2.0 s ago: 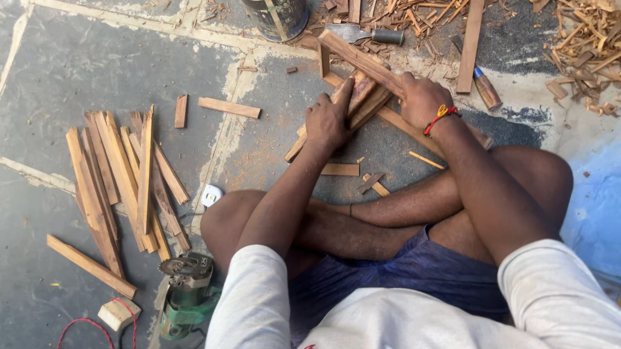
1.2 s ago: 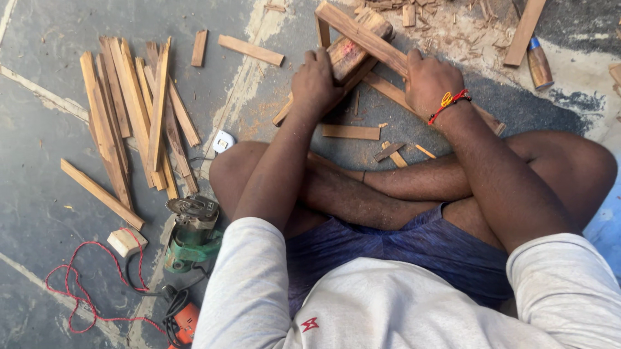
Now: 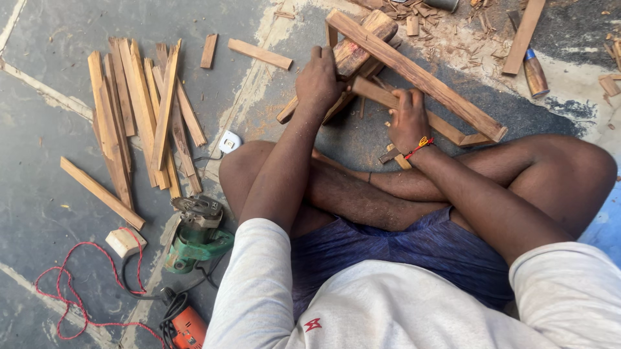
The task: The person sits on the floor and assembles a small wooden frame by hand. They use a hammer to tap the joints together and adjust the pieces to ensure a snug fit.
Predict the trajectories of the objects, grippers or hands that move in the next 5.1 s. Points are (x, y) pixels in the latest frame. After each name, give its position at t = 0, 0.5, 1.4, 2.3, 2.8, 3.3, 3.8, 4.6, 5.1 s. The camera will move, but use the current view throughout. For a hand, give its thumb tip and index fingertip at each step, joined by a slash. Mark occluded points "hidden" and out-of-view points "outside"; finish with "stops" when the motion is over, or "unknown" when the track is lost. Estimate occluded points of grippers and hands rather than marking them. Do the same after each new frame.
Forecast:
club-shaped wooden mallet with red mark: (353, 54) (352, 51) (357, 56) (367, 47) (364, 50) (366, 52) stops
short flat wooden strip: (378, 95) (382, 80) (377, 76) (372, 82) (371, 81) (382, 77) (373, 84) (382, 92) (382, 96)
left hand: (347, 87)/(327, 61) (347, 84)/(330, 56) (352, 89)/(334, 61) (358, 82)/(341, 48) (355, 82)/(337, 65) (354, 86)/(338, 69) (354, 83)/(338, 66) (361, 83)/(341, 65) (363, 85)/(342, 69)
right hand: (394, 112)/(395, 94) (380, 93)/(393, 76) (369, 84)/(378, 77) (367, 89)/(374, 81) (369, 90)/(375, 80) (379, 82)/(380, 85) (371, 91)/(376, 86) (384, 108)/(396, 105) (386, 125)/(385, 113)

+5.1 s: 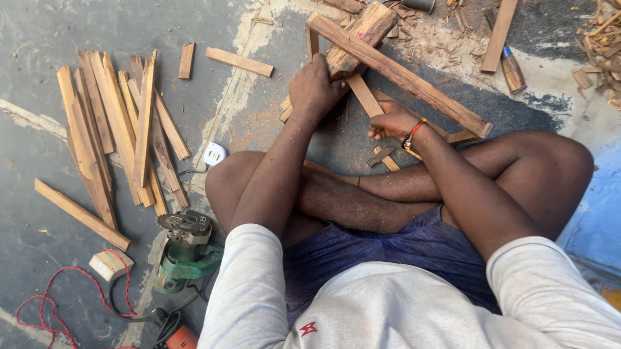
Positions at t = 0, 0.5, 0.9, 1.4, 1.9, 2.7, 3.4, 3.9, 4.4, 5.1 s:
club-shaped wooden mallet with red mark: (349, 54) (350, 53) (350, 51) (350, 53) (349, 55) (315, 86) (320, 82) (320, 85) (302, 89) (324, 78)
short flat wooden strip: (365, 96) (364, 92) (363, 91) (361, 91) (366, 91) (357, 99) (376, 119) (376, 126) stops
left hand: (345, 86)/(323, 71) (343, 84)/(322, 67) (344, 84)/(322, 68) (344, 83)/(321, 67) (341, 84)/(322, 69) (291, 107)/(286, 90) (315, 112)/(294, 87) (310, 112)/(292, 88) (294, 110)/(286, 112) (322, 110)/(302, 90)
right hand: (371, 125)/(369, 112) (361, 105)/(361, 105) (362, 105)/(363, 94) (360, 105)/(362, 104) (358, 101)/(368, 89) (365, 111)/(369, 97) (383, 128)/(390, 118) (369, 116)/(374, 108) (383, 78)/(382, 51) (384, 79)/(384, 53)

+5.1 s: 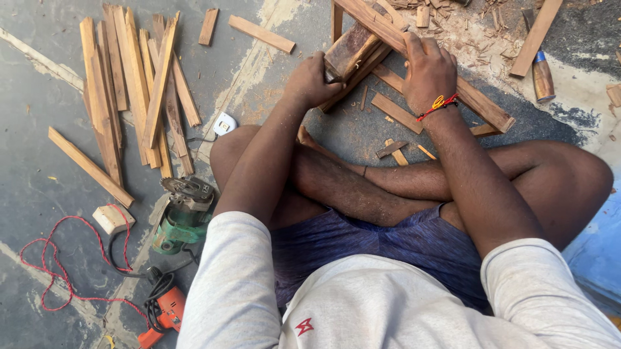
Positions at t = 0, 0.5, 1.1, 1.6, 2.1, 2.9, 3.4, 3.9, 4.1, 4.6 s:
club-shaped wooden mallet with red mark: (347, 54) (377, 32) (373, 34) (369, 33) (373, 28) (356, 33) (364, 39) (368, 46) (365, 39) (364, 57)
thick rectangular wooden block: (357, 70) (357, 70) (357, 70) (357, 70) (357, 70) (337, 64) (368, 77) (371, 82) (363, 71) (363, 71)
small hammer with wooden handle: (396, 152) (396, 152) (396, 152) (393, 151) (380, 144) (439, 93) (423, 95) (433, 93) (434, 91) (430, 69)
left hand: (341, 88)/(323, 65) (371, 67)/(348, 44) (366, 74)/(346, 41) (353, 70)/(341, 50) (354, 72)/(341, 48) (335, 37)/(316, 31) (355, 98)/(339, 65) (348, 95)/(339, 71) (351, 93)/(337, 66) (344, 111)/(337, 80)
right hand: (409, 63)/(413, 34) (407, 64)/(409, 37) (404, 65)/(407, 34) (381, 141)/(400, 139) (383, 149)/(390, 122) (421, 93)/(419, 88) (407, 99)/(409, 93) (418, 99)/(421, 89) (421, 90)/(432, 68) (425, 80)/(447, 40)

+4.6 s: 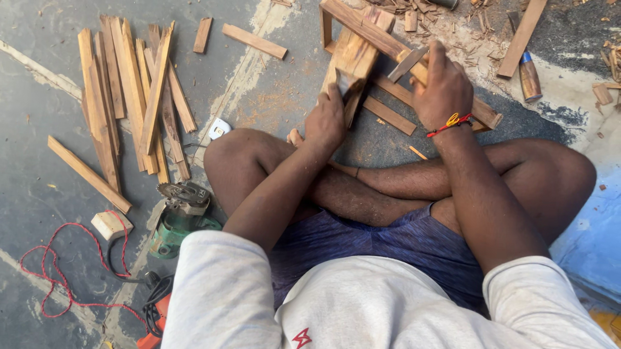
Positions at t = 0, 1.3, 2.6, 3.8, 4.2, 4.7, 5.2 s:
club-shaped wooden mallet with red mark: (355, 60) (373, 52) (327, 77) (346, 66) (352, 56) (350, 58) (354, 55)
left hand: (337, 114)/(329, 83) (347, 80)/(339, 57) (274, 87)/(277, 74) (307, 85)/(305, 66) (337, 85)/(320, 70) (338, 86)/(322, 76) (347, 84)/(336, 80)

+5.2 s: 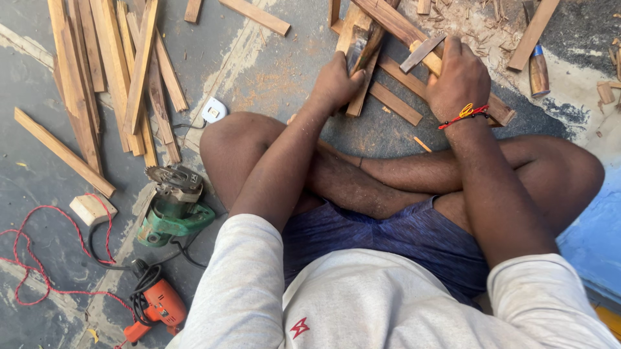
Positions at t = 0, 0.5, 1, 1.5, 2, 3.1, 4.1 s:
long rectangular wooden frame: (423, 47) (424, 46) (433, 48) (439, 53) (439, 51) (438, 52) (446, 59)
club-shaped wooden mallet with red mark: (369, 41) (374, 41) (382, 36) (387, 34) (379, 39) stops
small hammer with wooden handle: (432, 61) (441, 67) (453, 66) (454, 69) (452, 68) (457, 22) (409, 24)
left hand: (361, 73)/(347, 67) (368, 87)/(348, 79) (373, 91)/(352, 80) (371, 86)/(350, 76) outside outside outside
right hand: (432, 79)/(453, 44) (449, 69)/(451, 60) (461, 70)/(460, 58) (466, 75)/(463, 58) (461, 76)/(458, 53) (450, 45)/(455, 16) (420, 42)/(421, 11)

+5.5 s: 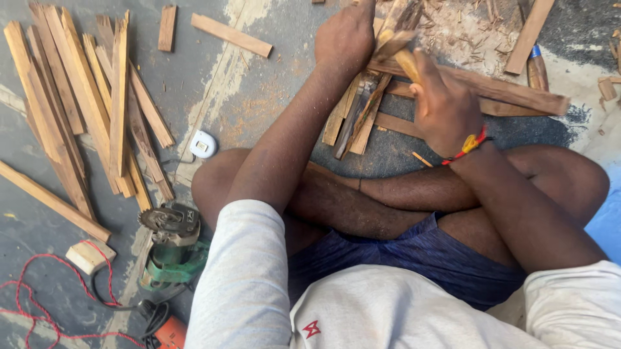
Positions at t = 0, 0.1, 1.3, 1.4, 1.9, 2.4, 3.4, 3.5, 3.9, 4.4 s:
club-shaped wooden mallet with red mark: (378, 78) (378, 78) (402, 55) (400, 59) (319, 118) (276, 105) (250, 107) stops
thick rectangular wooden block: (361, 91) (361, 91) (361, 91) (361, 91) (361, 91) (361, 91) (360, 81) (359, 82) (327, 100) (323, 110)
small hammer with wooden handle: (407, 63) (409, 62) (461, 23) (462, 26) (457, 24) (454, 27) (450, 40) (451, 41) (434, 36) (443, 28)
left hand: (363, 16)/(364, 8) (364, 14)/(365, 5) (386, 108)/(359, 89) (377, 112)/(353, 91) (278, 115)/(287, 104) (232, 115)/(243, 95) (342, 122)/(338, 57) (341, 103)/(344, 52) (291, 101)/(325, 70) (292, 118)/(316, 77)
right hand: (414, 84)/(421, 49) (433, 85)/(427, 42) (459, 40)/(470, 10) (459, 40)/(475, 11) (455, 46)/(473, 11) (449, 48)/(467, 18) (446, 50)/(457, 25) (449, 53)/(463, 21) (435, 63)/(447, 32) (441, 55)/(457, 22)

